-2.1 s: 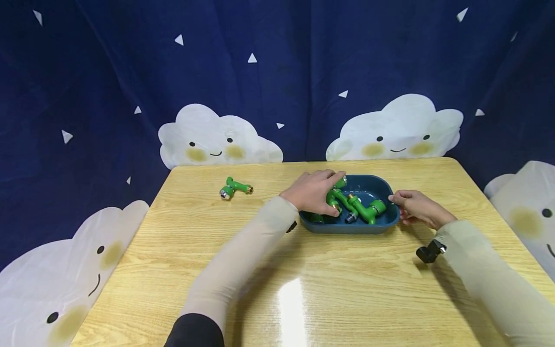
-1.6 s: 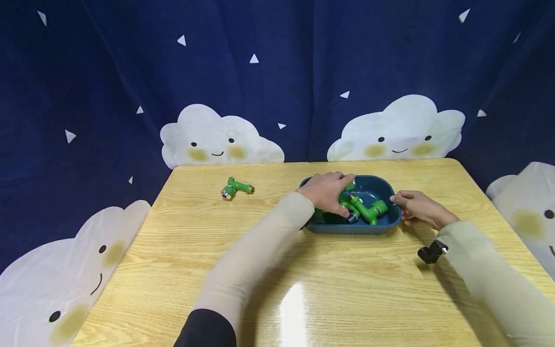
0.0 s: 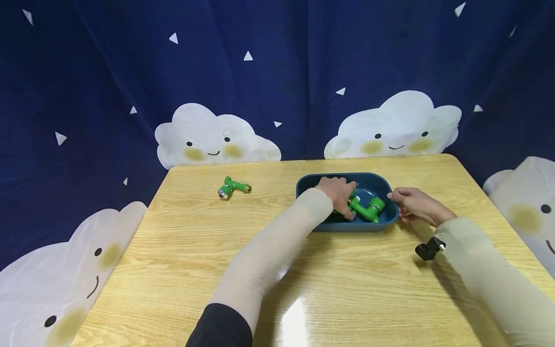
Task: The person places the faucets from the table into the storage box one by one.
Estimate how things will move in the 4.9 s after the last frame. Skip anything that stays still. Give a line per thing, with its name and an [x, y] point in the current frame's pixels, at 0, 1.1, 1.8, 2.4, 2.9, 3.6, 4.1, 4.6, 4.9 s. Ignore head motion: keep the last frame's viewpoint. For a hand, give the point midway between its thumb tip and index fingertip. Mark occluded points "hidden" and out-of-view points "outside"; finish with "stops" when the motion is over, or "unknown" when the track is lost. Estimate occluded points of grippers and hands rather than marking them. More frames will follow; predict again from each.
left hand: [357, 200] [358, 197] [349, 183] [327, 182] [306, 184] [276, 185] [249, 181] [236, 187] [232, 190]

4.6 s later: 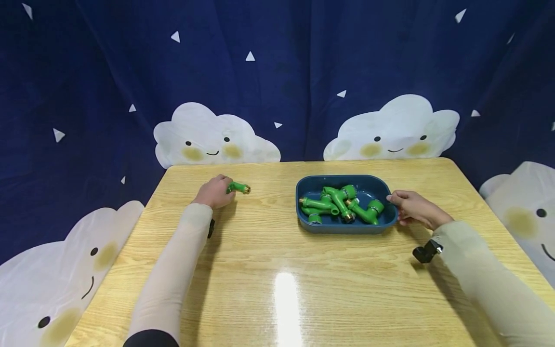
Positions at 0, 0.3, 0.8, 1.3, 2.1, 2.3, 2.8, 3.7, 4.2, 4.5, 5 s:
green plastic faucet: [233, 187] [232, 187] [233, 188] [233, 188] [235, 188] [233, 187] [233, 187] [234, 189] [240, 186] [246, 182] [253, 178]
left hand: [236, 187] [232, 191] [234, 195] [238, 188] [240, 193] [240, 193] [238, 191] [240, 195] [247, 191] [254, 187] [263, 182]

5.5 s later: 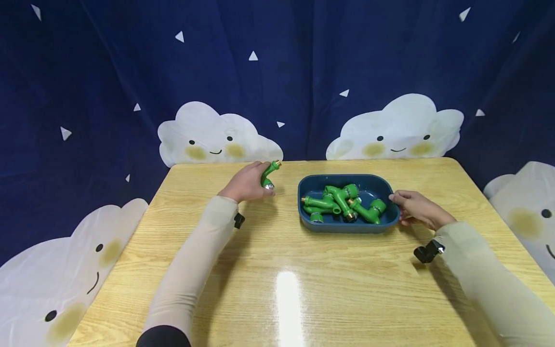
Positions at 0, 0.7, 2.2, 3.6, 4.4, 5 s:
green plastic faucet: [266, 174] [296, 175] [320, 185] hidden [319, 193] [319, 193]
left hand: [276, 179] [306, 178] [323, 202] [339, 198] [331, 179] [310, 185]

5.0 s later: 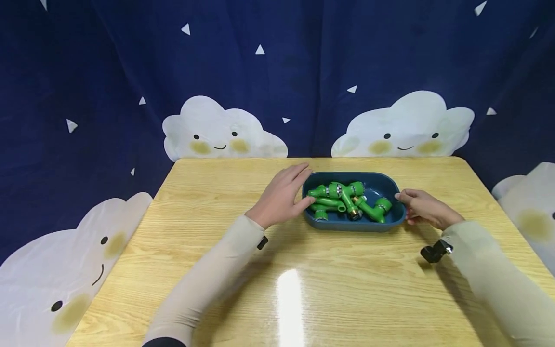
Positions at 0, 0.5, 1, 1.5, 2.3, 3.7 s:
dark blue storage box: [354, 201] [354, 201] [354, 201] [354, 202] [332, 198] [328, 181]
left hand: [316, 183] [296, 207] [290, 210] [288, 209] [281, 209] unknown
right hand: [400, 200] [398, 201] [400, 201] [399, 201] [376, 196] [369, 179]

